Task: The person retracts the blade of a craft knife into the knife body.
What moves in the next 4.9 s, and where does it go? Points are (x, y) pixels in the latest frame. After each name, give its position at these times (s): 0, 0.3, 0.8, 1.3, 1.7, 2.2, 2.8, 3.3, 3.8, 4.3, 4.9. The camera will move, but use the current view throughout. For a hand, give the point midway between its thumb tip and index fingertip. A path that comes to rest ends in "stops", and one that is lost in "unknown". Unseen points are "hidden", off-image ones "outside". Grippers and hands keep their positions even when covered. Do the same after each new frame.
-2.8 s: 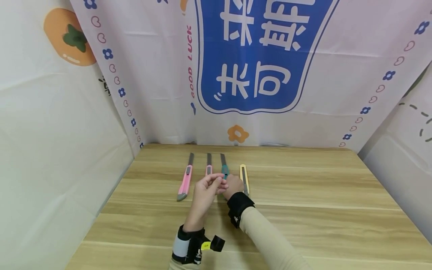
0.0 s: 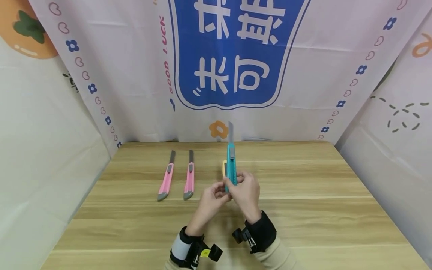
teal craft knife: (232, 164) (231, 164) (232, 165) (236, 167) (240, 172) (241, 181) (241, 183) (242, 182) stops
left hand: (225, 189) (226, 190) (226, 191) (230, 193) (234, 201) (237, 210) (237, 213) (236, 211) (236, 210) (236, 209) (234, 207)
right hand: (223, 176) (224, 178) (223, 178) (232, 168) (236, 167) (233, 168) (231, 170) stops

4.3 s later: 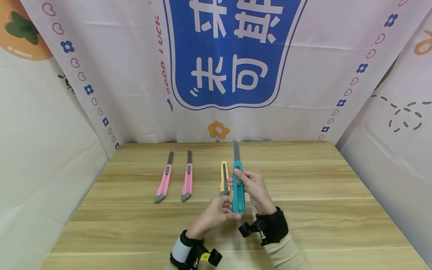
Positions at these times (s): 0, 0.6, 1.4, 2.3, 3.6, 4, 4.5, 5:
left hand: (234, 211) (231, 209) (232, 209) (231, 208) (230, 205) (230, 206) (229, 203) (232, 203)

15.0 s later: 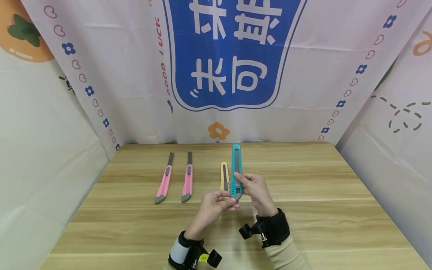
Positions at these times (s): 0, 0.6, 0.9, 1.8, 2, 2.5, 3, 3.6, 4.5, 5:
teal craft knife: (237, 172) (236, 172) (234, 171) (236, 171) (235, 172) (235, 171) (236, 171) (236, 170) (228, 173) (219, 170)
left hand: (229, 198) (228, 197) (226, 196) (228, 198) (227, 197) (227, 196) (227, 196) (226, 189) (222, 189) (213, 183)
right hand: (228, 175) (227, 175) (228, 174) (228, 177) (228, 177) (228, 175) (229, 178) (227, 176) (219, 181) (229, 174)

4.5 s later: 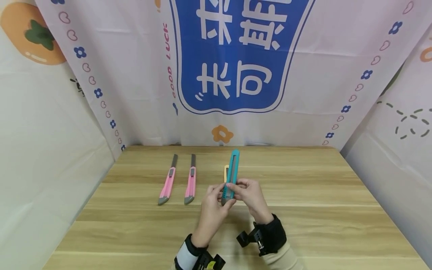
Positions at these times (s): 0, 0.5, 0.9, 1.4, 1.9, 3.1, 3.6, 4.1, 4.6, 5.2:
teal craft knife: (232, 175) (225, 173) (220, 175) (216, 181) (215, 181) (213, 185) stops
pink craft knife: (192, 182) (192, 182) (192, 182) (192, 182) (192, 182) (192, 182) (195, 180) (195, 180) (193, 179) (196, 174)
left hand: (225, 191) (216, 185) (212, 188) (207, 194) (205, 195) (193, 182) (187, 195) (188, 196) (187, 196) (191, 192)
right hand: (222, 184) (232, 176) stops

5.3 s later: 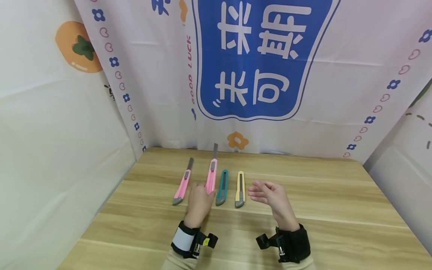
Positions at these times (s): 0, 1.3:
pink craft knife: (212, 173) (243, 173)
left hand: (206, 192) (234, 193)

